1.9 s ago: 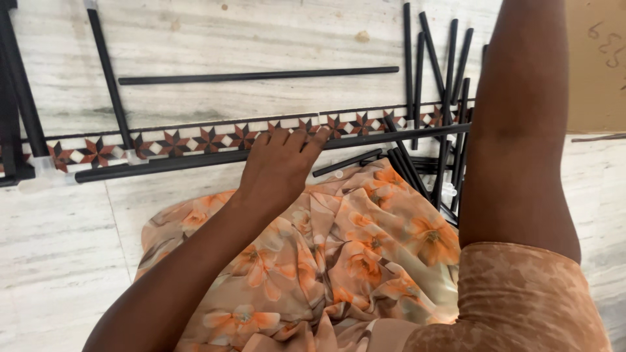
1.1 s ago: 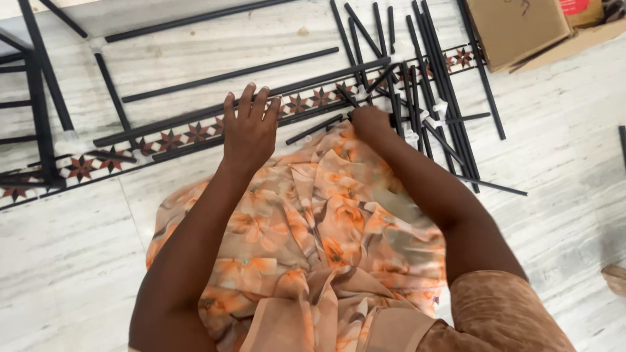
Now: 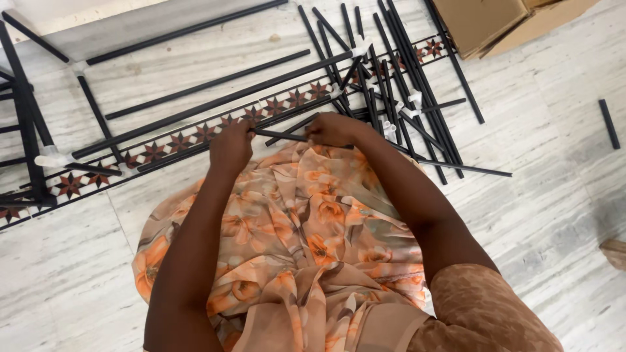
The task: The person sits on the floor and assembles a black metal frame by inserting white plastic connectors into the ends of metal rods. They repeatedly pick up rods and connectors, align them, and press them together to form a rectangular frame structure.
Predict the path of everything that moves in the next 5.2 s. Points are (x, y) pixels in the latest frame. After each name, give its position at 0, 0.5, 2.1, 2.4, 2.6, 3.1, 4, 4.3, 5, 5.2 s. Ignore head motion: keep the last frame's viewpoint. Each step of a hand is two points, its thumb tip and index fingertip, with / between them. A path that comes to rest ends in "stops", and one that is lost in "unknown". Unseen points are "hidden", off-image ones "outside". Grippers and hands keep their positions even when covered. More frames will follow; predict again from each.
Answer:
short black metal rod: (291, 137) (373, 3) (342, 19) (340, 26) (340, 25) (339, 18) (328, 9) stops
left hand: (256, 133)/(255, 124) (279, 110)/(276, 86) (358, 50)/(347, 40) (357, 50)/(344, 38) (357, 49)/(343, 37) (357, 43)/(344, 32) (247, 93)/(237, 63) (234, 90)/(234, 80) (234, 92)/(233, 81) (234, 97)/(232, 80)
right hand: (310, 139)/(306, 136) (384, 26)/(383, 30) (339, 9)/(340, 15) (346, 21)/(344, 23) (342, 20)/(344, 26) (329, 11)/(336, 20) (340, 72)/(346, 58) (343, 62)/(343, 66) (355, 66)/(351, 55) (368, 37)/(366, 30)

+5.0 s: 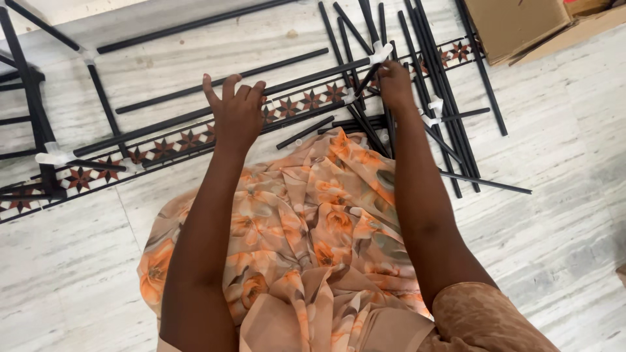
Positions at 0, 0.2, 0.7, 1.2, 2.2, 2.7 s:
short black metal rod: (304, 132) (304, 132) (304, 132) (306, 131) (402, 82) (437, 27)
left hand: (262, 95)/(261, 84) (262, 99)/(261, 82) (283, 136)/(282, 129) (282, 166)/(276, 147) (290, 163)/(282, 143) (295, 159)/(287, 137)
right hand: (383, 73)/(380, 61) (401, 46)/(399, 37) (367, 104)/(367, 108) (300, 145)/(293, 132) (384, 114)/(393, 107) (448, 70)/(452, 67)

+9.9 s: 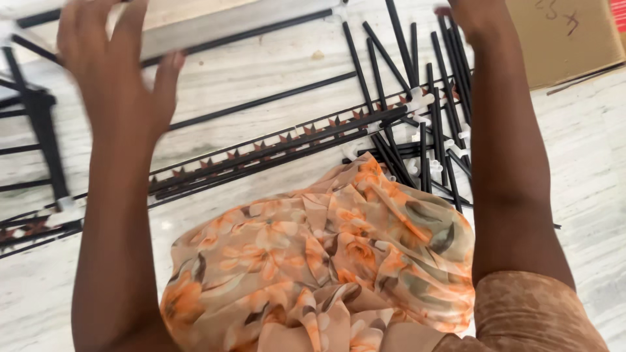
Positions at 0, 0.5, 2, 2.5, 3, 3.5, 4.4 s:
long black metal rod: (246, 104) (246, 104) (236, 93) (242, 95) (282, 150) (321, 143) (320, 145)
left hand: (165, 92)/(135, 52) (284, 153)/(276, 124) (292, 43)/(281, 12) (226, 131)/(199, 106) (279, 175)/(267, 146) (120, 207)/(91, 193) (118, 172)/(118, 175)
right hand: outside (343, 104)/(343, 95) (354, 48)/(358, 46) (329, 85)/(321, 65) (382, 136)/(385, 127) (429, 131)/(430, 122) (380, 96)/(382, 95)

